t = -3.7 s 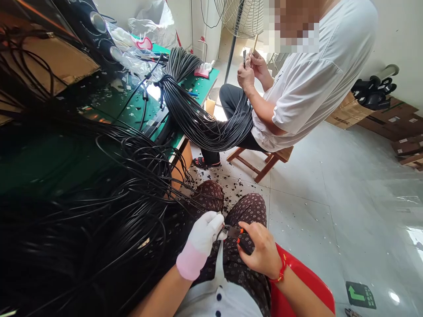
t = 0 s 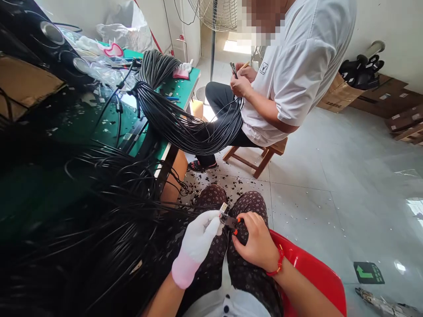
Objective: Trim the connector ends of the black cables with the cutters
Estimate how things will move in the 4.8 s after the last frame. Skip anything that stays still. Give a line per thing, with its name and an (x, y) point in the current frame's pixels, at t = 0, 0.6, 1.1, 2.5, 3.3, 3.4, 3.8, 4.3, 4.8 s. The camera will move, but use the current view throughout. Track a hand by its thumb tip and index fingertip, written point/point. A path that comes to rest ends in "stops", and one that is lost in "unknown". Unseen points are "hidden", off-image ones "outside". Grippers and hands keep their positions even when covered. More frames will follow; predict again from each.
orange and black cutters: (235, 225) (239, 227) (239, 229) (242, 232) (249, 233) (245, 234) (242, 236) (242, 238) (245, 237)
black cable with metal connector: (219, 217) (221, 219) (221, 220) (224, 222) (225, 221) (225, 222) (223, 224) (223, 225) (228, 224)
left hand: (219, 219)/(223, 216) (220, 223)/(224, 214) (222, 226)/(224, 218) (225, 227)/(228, 228) (224, 226)/(228, 223) (225, 227)/(228, 223) (222, 229)/(225, 222) (223, 229)/(225, 224) (229, 229)/(229, 241)
right hand: (236, 234)/(236, 223) (241, 233)/(242, 222) (241, 234)/(242, 221) (243, 239)/(244, 233) (245, 240)/(250, 243) (243, 243)/(247, 241) (243, 245)/(247, 242) (243, 248)/(247, 246) (246, 242)/(250, 246)

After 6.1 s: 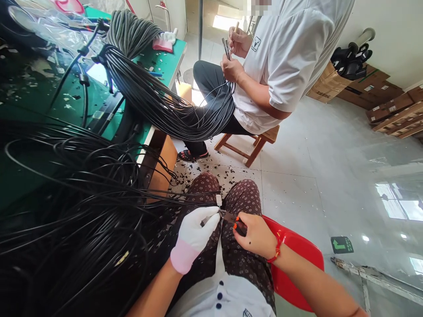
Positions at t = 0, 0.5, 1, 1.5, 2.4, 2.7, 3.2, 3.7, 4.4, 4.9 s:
orange and black cutters: (236, 223) (235, 222) (234, 224) (243, 219) (234, 227) (245, 216) (240, 198) (239, 199) (236, 215) (229, 220)
black cable with metal connector: (217, 210) (216, 213) (216, 214) (219, 212) (219, 211) (218, 210) (225, 216) (222, 211) (219, 206) (219, 207)
left hand: (216, 216)/(219, 212) (215, 215)/(219, 213) (214, 215)/(218, 216) (216, 216)/(219, 214) (214, 216)/(219, 214) (214, 216)/(216, 213) (222, 221)/(225, 220) (210, 207)/(219, 210) (220, 214)/(220, 208) (218, 215)/(221, 210)
right hand: (236, 231)/(242, 231) (236, 231)/(240, 226) (236, 231)/(240, 230) (237, 229)/(243, 231) (236, 235)/(240, 235) (238, 224)/(242, 225) (230, 207)/(233, 209) (231, 204)/(233, 205) (234, 222)/(236, 215) (229, 226)/(232, 221)

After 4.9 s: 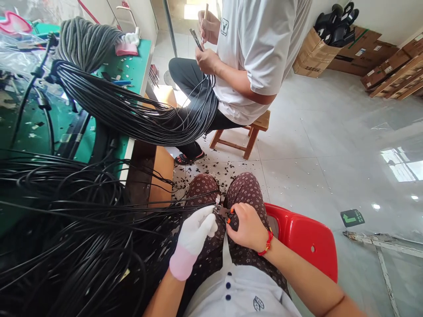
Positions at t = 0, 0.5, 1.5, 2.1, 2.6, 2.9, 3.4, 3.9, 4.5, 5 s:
right hand: (230, 223)/(232, 217) (230, 223)/(234, 223) (232, 225)/(235, 220) (233, 226)/(236, 226) (232, 225)/(235, 218) (233, 227)/(237, 219) (235, 223)/(238, 221) (232, 223)/(236, 219) stops

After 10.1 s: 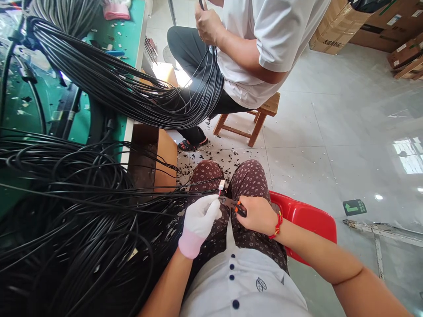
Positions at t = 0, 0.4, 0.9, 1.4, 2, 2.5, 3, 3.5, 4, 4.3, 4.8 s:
right hand: (238, 212)/(243, 211) (238, 211)/(244, 209) (237, 216)/(242, 211) (239, 217)/(245, 215) (241, 214)/(245, 214) (238, 214)/(242, 210) (241, 214)/(244, 214) (237, 223)/(239, 222) (240, 215)/(244, 212) (241, 215)/(244, 210) (243, 214)/(247, 214)

